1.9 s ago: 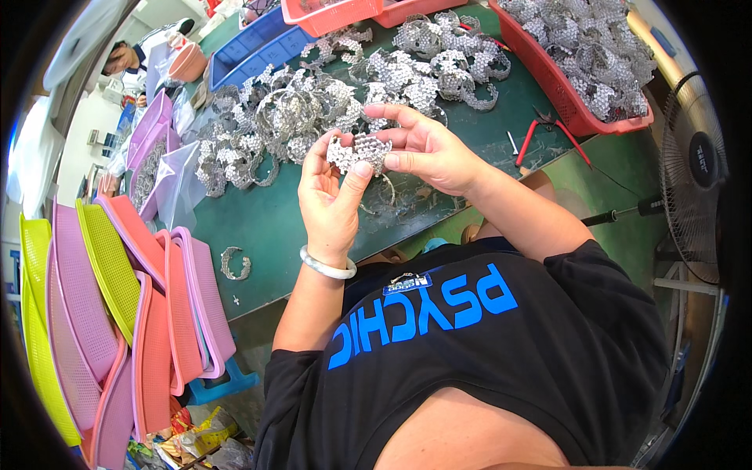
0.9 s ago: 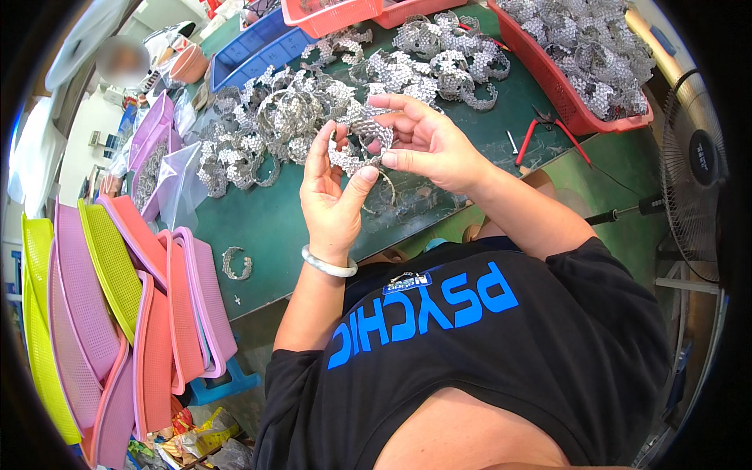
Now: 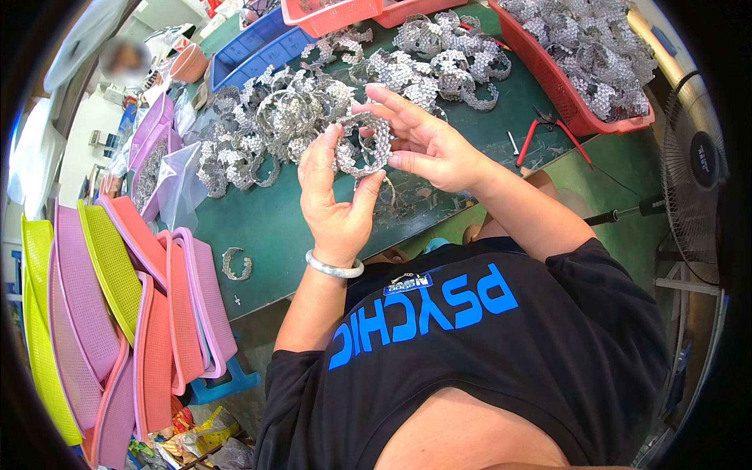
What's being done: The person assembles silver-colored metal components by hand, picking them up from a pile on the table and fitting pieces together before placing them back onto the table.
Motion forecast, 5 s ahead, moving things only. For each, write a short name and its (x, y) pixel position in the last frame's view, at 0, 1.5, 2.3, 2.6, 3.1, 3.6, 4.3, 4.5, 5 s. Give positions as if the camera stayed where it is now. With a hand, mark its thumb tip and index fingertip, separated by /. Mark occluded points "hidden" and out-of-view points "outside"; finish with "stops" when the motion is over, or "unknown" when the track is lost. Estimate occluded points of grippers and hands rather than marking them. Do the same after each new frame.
silver honeycomb cuff bracelet: (362, 145) (301, 304) hidden hidden hidden hidden hidden hidden hidden
silver honeycomb cuff bracelet: (380, 194) (380, 194) (380, 194) (381, 185) (353, 155) (356, 152) (359, 152) (359, 151) (364, 143)
left hand: (378, 173)/(337, 129) (314, 312)/(294, 307) (328, 232)/(337, 222) (347, 185)/(374, 183) (317, 163)/(333, 156) (318, 162)/(341, 151) (326, 165)/(345, 153) (326, 163)/(346, 153) (333, 166)/(349, 154)

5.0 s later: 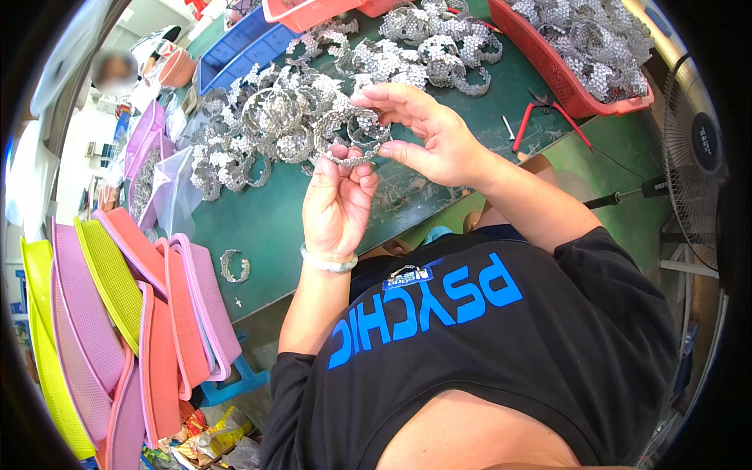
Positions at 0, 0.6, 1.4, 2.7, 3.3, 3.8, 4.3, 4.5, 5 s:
silver honeycomb cuff bracelet: (351, 137) (330, 133) (300, 131) (302, 127) (309, 122) (317, 117) (329, 114) (335, 113) (334, 121)
left hand: (321, 162)/(337, 150) (312, 155)/(323, 143) (278, 152)/(291, 144) (312, 141)/(314, 142) (328, 143)/(326, 149) (337, 145)/(327, 137) (336, 148)/(333, 137) (334, 154)/(337, 138) (330, 158)/(336, 143)
right hand: (387, 149)/(367, 90) (405, 149)/(389, 114) unknown

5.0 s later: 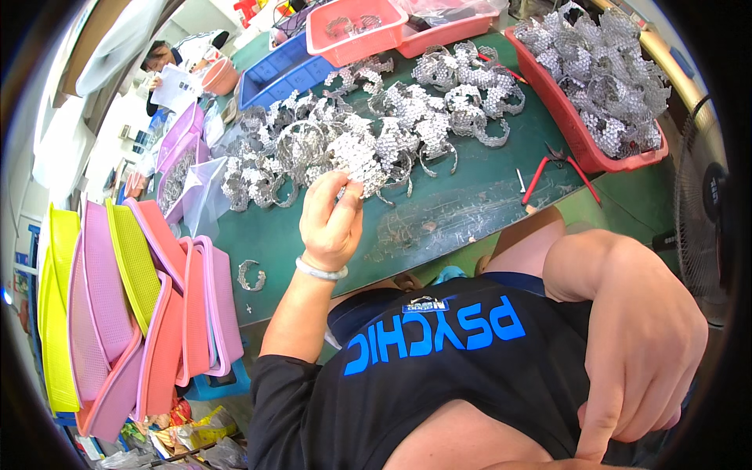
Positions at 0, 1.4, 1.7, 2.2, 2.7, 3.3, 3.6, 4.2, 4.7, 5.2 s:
silver honeycomb cuff bracelet: (358, 162) (367, 186) (370, 182) (376, 173) (386, 169) (386, 171) (382, 170) (370, 171) (361, 29) (355, 30)
left hand: (352, 194)/(358, 182) (359, 195)/(364, 185) (365, 197)/(367, 185) (379, 197)/(369, 174) (383, 176)/(390, 168) (383, 177)/(386, 174) (377, 176)/(384, 170) (370, 178)/(369, 165) (341, 222)/(339, 212) (335, 237)/(334, 228)
right hand: (657, 419)/(637, 412) (390, 204)/(381, 128) (391, 200)/(385, 127) (391, 193)/(396, 118) (391, 191)/(403, 116) (386, 188)/(402, 112) (383, 187)/(399, 114) (379, 187)/(396, 115) (345, 44)/(361, 26) (356, 120)/(354, 94)

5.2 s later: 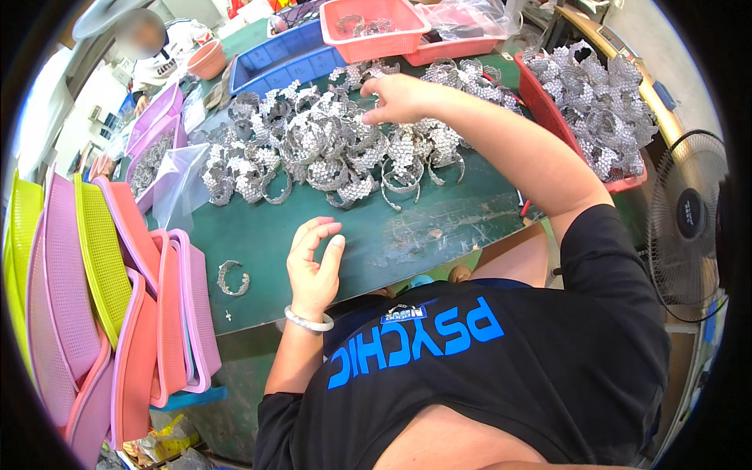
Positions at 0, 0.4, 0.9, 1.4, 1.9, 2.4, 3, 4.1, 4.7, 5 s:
silver honeycomb cuff bracelet: hidden hidden (350, 108) (342, 83) (370, 173) (400, 172) (407, 173) (390, 168) stops
left hand: (339, 239)/(337, 230) (339, 239)/(337, 229) (328, 235)/(325, 225) (316, 244)/(309, 233) (351, 201)/(358, 186) (396, 195)/(401, 185) (403, 195)/(409, 184) (368, 180)/(377, 178) (364, 178)/(375, 177) (374, 182)/(382, 178)
right hand: (365, 119)/(363, 92) (358, 111)/(359, 95) (344, 127)/(348, 107) (353, 97)/(345, 88) (382, 157)/(367, 145) (408, 150)/(381, 149) (417, 150)/(387, 152) (420, 147)/(393, 154) (420, 160)/(396, 154) (423, 159)/(397, 150)

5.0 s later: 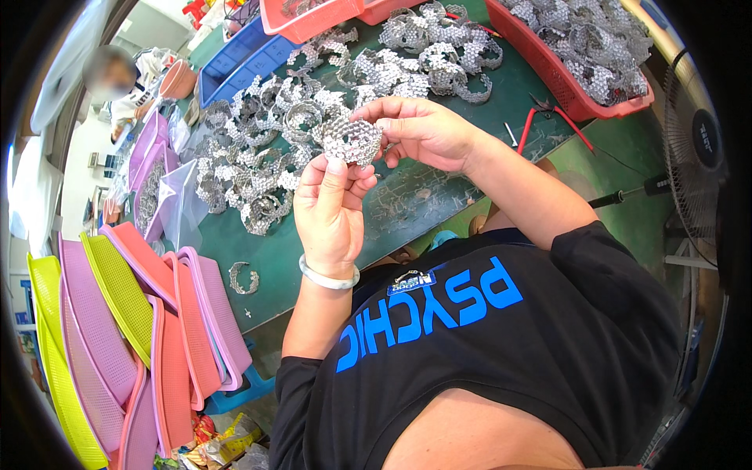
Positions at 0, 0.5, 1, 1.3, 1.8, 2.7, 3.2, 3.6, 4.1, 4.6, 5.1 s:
silver honeycomb cuff bracelet: (351, 140) (353, 134) (350, 136) (351, 136) (343, 143) (334, 146) (333, 150) (330, 147) (329, 150) (331, 153) (335, 159)
left hand: (330, 162)/(339, 155) (334, 163)/(331, 149) (322, 162)/(317, 147) (327, 161)/(322, 147) (344, 157)/(321, 146) (308, 161)/(321, 142) (328, 163)/(340, 145) (302, 167)/(351, 145) (298, 172)/(352, 142) (310, 175)/(343, 144) (317, 179)/(334, 152)
right hand: (381, 123)/(354, 120) (383, 119)/(357, 107) (377, 120)/(363, 106) (374, 122)/(364, 114) (376, 137)/(365, 120) (386, 164)/(360, 132) (383, 181)/(355, 151) (389, 180)/(363, 154) (387, 188)/(359, 159) (389, 186)/(360, 161) (373, 176)/(350, 156)

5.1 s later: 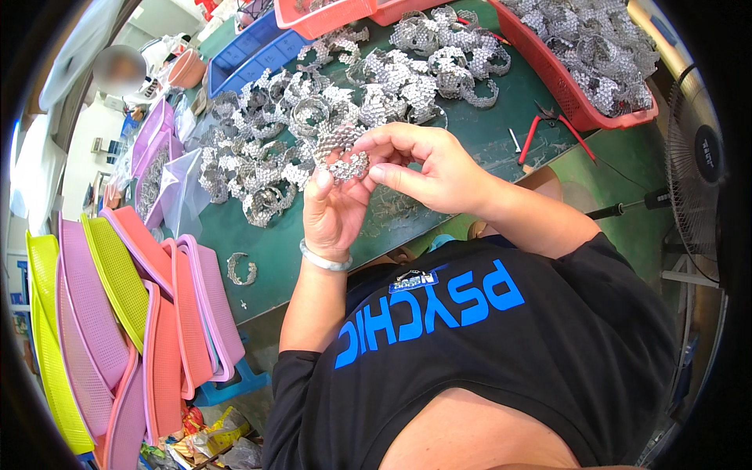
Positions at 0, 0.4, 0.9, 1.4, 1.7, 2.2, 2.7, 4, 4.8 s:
silver honeycomb cuff bracelet: (342, 153) (347, 155) (354, 148) outside outside outside outside hidden hidden
silver honeycomb cuff bracelet: hidden hidden hidden (348, 45) (348, 45) (345, 48) (332, 52) (401, 136) (399, 147)
left hand: (322, 172)/(341, 147) (317, 173)/(353, 151) (333, 166)/(365, 147) (336, 194)/(349, 171) (341, 202)/(353, 180) (340, 209)/(352, 189) unknown
right hand: (378, 172)/(357, 151) (373, 165)/(364, 160) (373, 152)/(369, 148) outside outside (358, 60)/(348, 56) (346, 66)/(336, 61) (418, 109)/(387, 107) (412, 114)/(378, 134)

